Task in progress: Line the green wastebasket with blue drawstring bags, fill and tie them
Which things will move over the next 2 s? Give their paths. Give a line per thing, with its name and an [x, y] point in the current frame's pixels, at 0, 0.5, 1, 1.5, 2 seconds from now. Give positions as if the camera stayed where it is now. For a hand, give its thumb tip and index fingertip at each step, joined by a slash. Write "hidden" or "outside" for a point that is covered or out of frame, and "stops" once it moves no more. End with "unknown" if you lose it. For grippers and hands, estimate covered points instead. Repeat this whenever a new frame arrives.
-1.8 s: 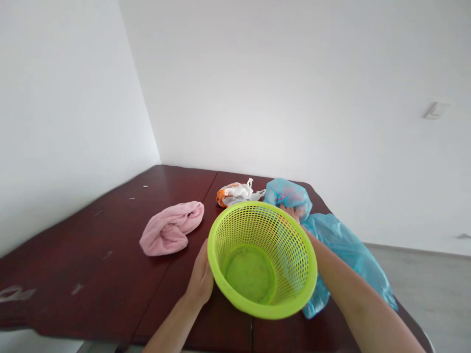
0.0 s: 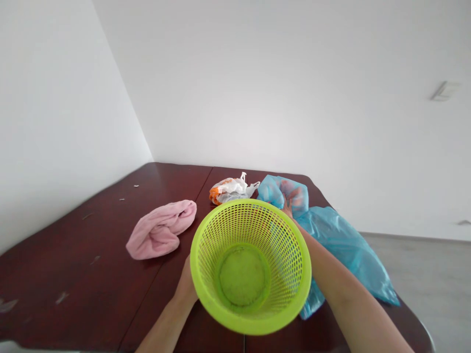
right hand: [266, 214]/[265, 197] [289, 224]/[286, 211] [308, 281]/[314, 262] [320, 284]/[317, 279] [326, 286]/[323, 276]

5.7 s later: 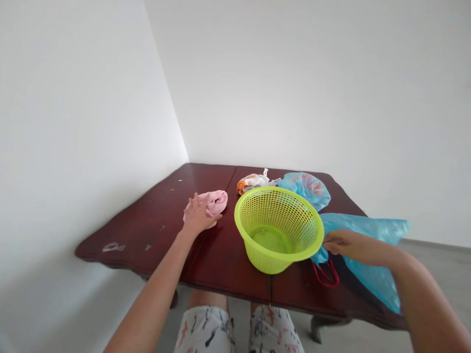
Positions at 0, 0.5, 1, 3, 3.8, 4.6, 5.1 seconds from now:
pink cloth: [208, 206] [205, 206] [284, 189] hidden [195, 192] [192, 222] [192, 222]
blue bag with red drawstring: hidden [359, 242] [359, 242] [359, 242] [359, 242] [359, 242] [357, 291]
left hand: [219, 216]/[207, 197] [199, 212]/[203, 203] [283, 211]/[297, 175] [275, 257]/[253, 225] [195, 203]/[186, 184] [197, 249]/[198, 243] [305, 346]/[298, 301]

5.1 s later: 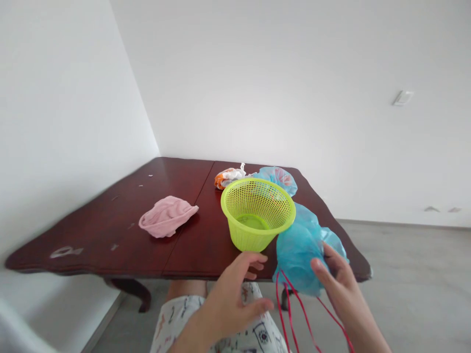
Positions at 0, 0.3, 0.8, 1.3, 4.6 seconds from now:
blue bag with red drawstring: [307, 251] [307, 299] outside outside [287, 205]
left hand: [269, 297]/[266, 268] [271, 279]/[264, 278] [237, 278]/[241, 272] unknown
right hand: [304, 257]/[300, 248] [296, 283]/[300, 287] [314, 291]/[328, 311] [284, 347]/[289, 337] unknown

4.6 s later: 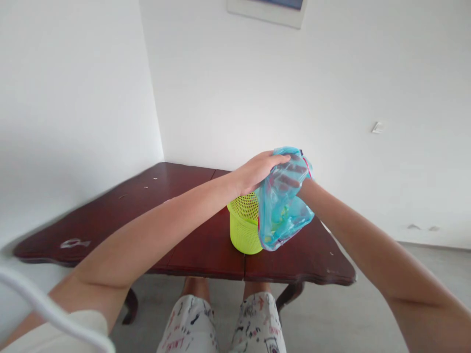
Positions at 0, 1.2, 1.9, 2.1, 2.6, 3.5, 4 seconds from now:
blue bag with red drawstring: [283, 201] [252, 212] [258, 206] [257, 210] [255, 209] [260, 208] [257, 201]
left hand: [295, 157]/[298, 164] [215, 198]/[221, 190] [231, 186]/[237, 181] [233, 197]/[235, 197] [229, 202]/[228, 199] [257, 234]/[255, 233] [269, 220]/[266, 221]

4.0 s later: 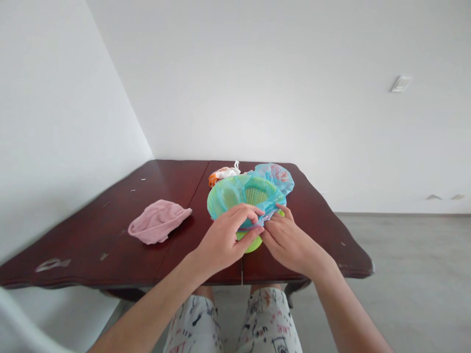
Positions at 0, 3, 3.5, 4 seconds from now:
right hand: [259, 228]/[262, 243] [244, 222]/[248, 225] unknown

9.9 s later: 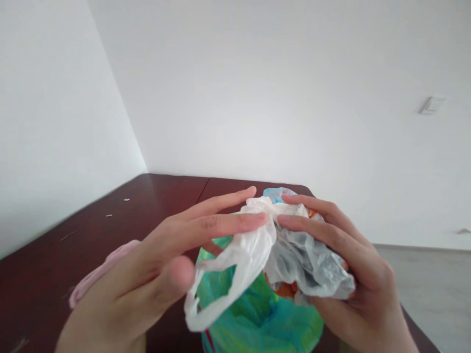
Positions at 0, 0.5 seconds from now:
white and orange plastic bag: [287, 250] [277, 239]
left hand: [217, 276]/[264, 222] [270, 266]/[296, 218]
right hand: [281, 274]/[278, 227] [277, 262]/[269, 219]

